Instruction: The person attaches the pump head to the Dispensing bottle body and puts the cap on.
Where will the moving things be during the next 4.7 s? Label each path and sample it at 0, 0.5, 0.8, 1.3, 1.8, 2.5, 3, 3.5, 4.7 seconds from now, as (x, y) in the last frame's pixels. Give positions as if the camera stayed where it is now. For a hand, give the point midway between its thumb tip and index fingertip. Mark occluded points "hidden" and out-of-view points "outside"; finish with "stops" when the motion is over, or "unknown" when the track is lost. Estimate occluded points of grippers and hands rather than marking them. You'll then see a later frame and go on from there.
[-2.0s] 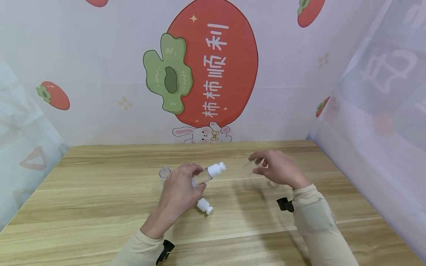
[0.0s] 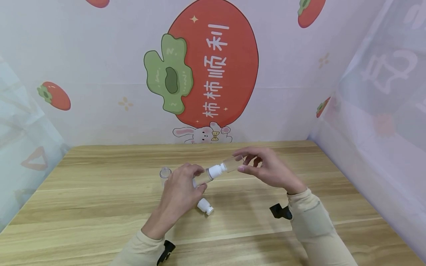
clear plastic cap: (234, 163) (233, 163) (231, 164) (228, 167) (225, 168) (223, 170) stops
right hand: (232, 164) (231, 164) (229, 166) (226, 168) (224, 169) (221, 171) stops

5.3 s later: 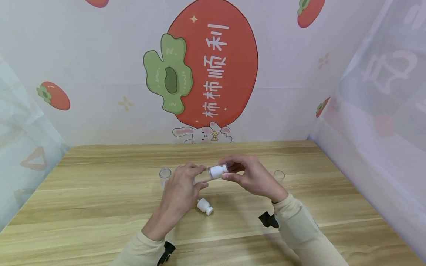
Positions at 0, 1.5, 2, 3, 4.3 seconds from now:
clear bottle with white pump: (208, 174) (211, 175) (209, 176) (205, 162) (202, 160)
clear plastic cap: (218, 171) (221, 170) (220, 171) (206, 154) (202, 153)
left hand: (204, 179) (206, 180) (205, 181) (203, 165) (200, 163)
right hand: (217, 173) (218, 172) (223, 171) (223, 181) (229, 184)

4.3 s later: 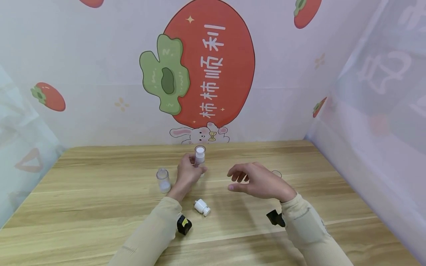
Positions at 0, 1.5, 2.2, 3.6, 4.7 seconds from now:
left hand: (198, 164) (170, 159) (160, 165) (162, 177) (165, 174)
right hand: (226, 185) (215, 191) (212, 193) (199, 201) (196, 212)

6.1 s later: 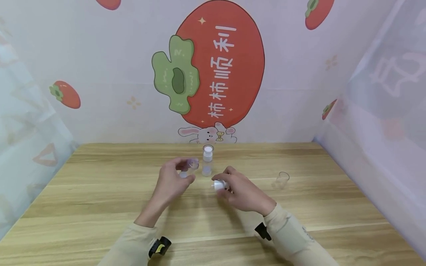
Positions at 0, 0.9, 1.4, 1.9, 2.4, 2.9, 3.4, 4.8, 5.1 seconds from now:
clear bottle body: (189, 168) (193, 171) (194, 172) (196, 172) (198, 174) (201, 176) (203, 177) (204, 181) (204, 181)
white pump head: (220, 185) (226, 176) (227, 172) (228, 169) (229, 166) (228, 167) (225, 169) (222, 174) (222, 174)
left hand: (190, 169) (194, 171) (195, 172) (197, 173) (199, 175) (200, 178) (202, 180) (206, 183) (206, 183)
right hand: (213, 188) (218, 180) (219, 176) (221, 173) (223, 169) (221, 170) (219, 172) (215, 177) (214, 178)

